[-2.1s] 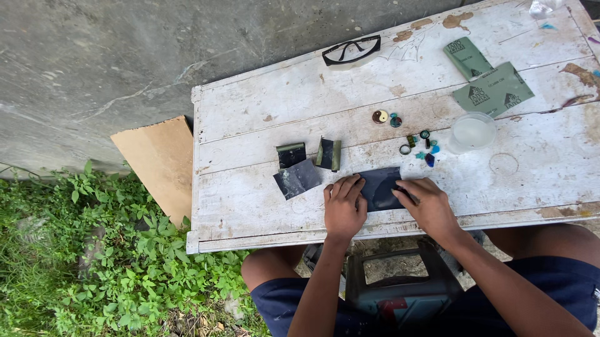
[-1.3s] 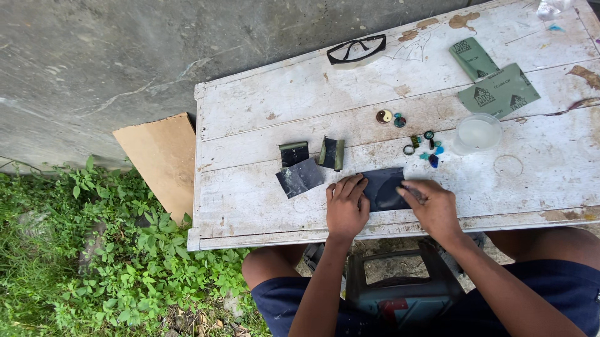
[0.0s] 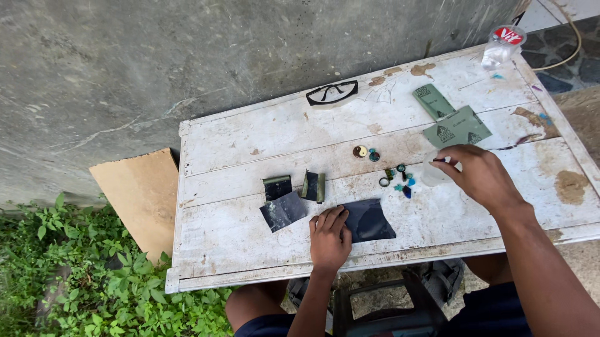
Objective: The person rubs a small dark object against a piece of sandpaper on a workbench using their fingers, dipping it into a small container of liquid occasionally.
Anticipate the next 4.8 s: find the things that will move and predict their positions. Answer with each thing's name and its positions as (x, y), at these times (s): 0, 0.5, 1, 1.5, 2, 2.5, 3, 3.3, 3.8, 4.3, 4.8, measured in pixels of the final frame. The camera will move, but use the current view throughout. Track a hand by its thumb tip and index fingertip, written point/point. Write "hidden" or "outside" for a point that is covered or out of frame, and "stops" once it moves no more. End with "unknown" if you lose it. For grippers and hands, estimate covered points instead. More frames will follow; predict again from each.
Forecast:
small dark red-blue resin piece: (439, 160) (400, 198) (391, 207) (383, 215) (377, 221) (375, 228) (372, 232) (372, 233) (373, 232) (374, 231) (380, 219)
right hand: (436, 165)/(440, 157) (392, 202)/(390, 195) (383, 229)/(381, 217) (377, 221)/(373, 208) (379, 223)/(372, 210) (377, 234)/(372, 224) (374, 237)/(368, 228) (378, 237)/(372, 228) (374, 234)/(371, 225) (377, 237)/(373, 228) (379, 228)/(377, 219)

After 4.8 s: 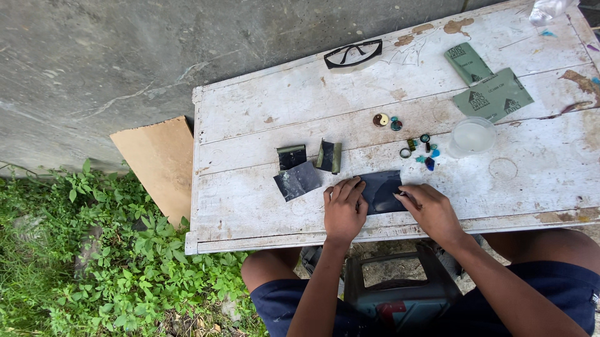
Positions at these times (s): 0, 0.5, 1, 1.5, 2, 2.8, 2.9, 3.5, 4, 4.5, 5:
small dark red-blue resin piece: (399, 192) (397, 196) (391, 203) (392, 202) (397, 194) (400, 193) (394, 203) (393, 205) (398, 196) (399, 192) (393, 204)

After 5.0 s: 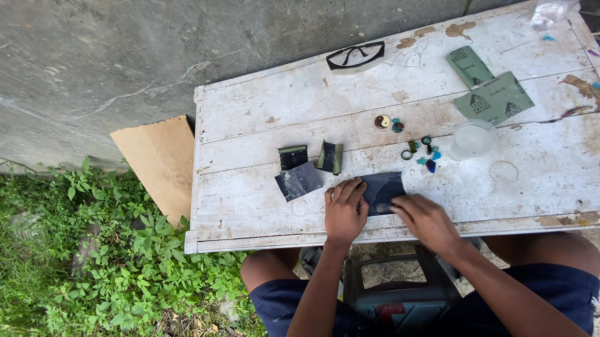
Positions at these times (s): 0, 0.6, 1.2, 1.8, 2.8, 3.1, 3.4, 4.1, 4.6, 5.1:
small dark red-blue resin piece: (394, 205) (394, 205) (400, 197) (402, 195) (394, 207) (395, 205) (394, 206) (403, 194) (397, 202) (395, 207)
right hand: (395, 209)/(394, 202) (397, 207)/(394, 199) (400, 202)/(398, 194) (402, 199)/(402, 190) (396, 209)/(393, 202) (397, 206)/(396, 198) (396, 208)/(394, 200) (403, 200)/(403, 192) (399, 206)/(396, 199) (395, 209)/(393, 201)

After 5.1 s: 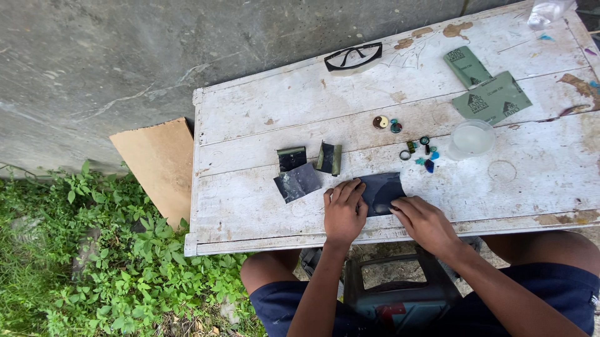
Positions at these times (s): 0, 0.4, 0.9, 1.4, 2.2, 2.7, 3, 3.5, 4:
small dark red-blue resin piece: (394, 207) (401, 196) (395, 207) (395, 204) (397, 199) (401, 192) (400, 193) (393, 204) (393, 204)
right hand: (394, 209)/(392, 201) (401, 201)/(400, 193) (396, 211)/(393, 203) (397, 209)/(396, 202) (398, 204)/(396, 195) (401, 196)/(401, 187) (400, 197)/(400, 188) (395, 210)/(390, 201) (396, 210)/(391, 201)

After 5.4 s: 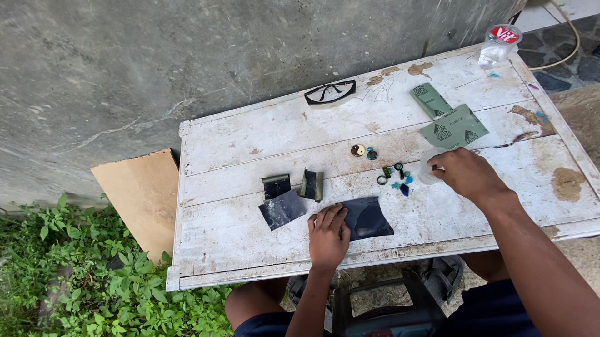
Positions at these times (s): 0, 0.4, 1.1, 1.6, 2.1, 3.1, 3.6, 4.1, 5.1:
small dark red-blue resin piece: (434, 168) (434, 164) (438, 164) (434, 135) (337, 180) stops
small dark blue resin piece: (404, 189) (404, 189) (404, 189) (404, 189) (404, 189) (402, 190) (401, 190) (396, 191) (434, 164)
right hand: (436, 173)/(430, 168) (434, 171)/(432, 164) (437, 171)/(434, 163) (428, 140)/(432, 127) (335, 181)/(334, 172) (392, 196)/(395, 192) (404, 193)/(403, 188) (396, 199)/(395, 183) (439, 168)/(429, 163)

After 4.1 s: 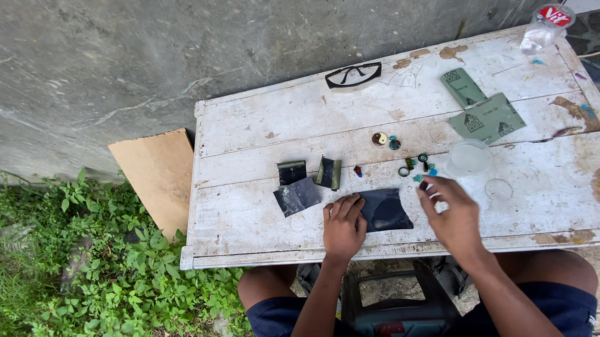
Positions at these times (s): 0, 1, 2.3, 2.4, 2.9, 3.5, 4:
small dark blue resin piece: (424, 185) (464, 157) (387, 209) (391, 202) stops
right hand: (423, 193)/(423, 176) (470, 162)/(459, 155) (392, 212)/(384, 203) (396, 207)/(386, 194) (396, 207)/(392, 200) stops

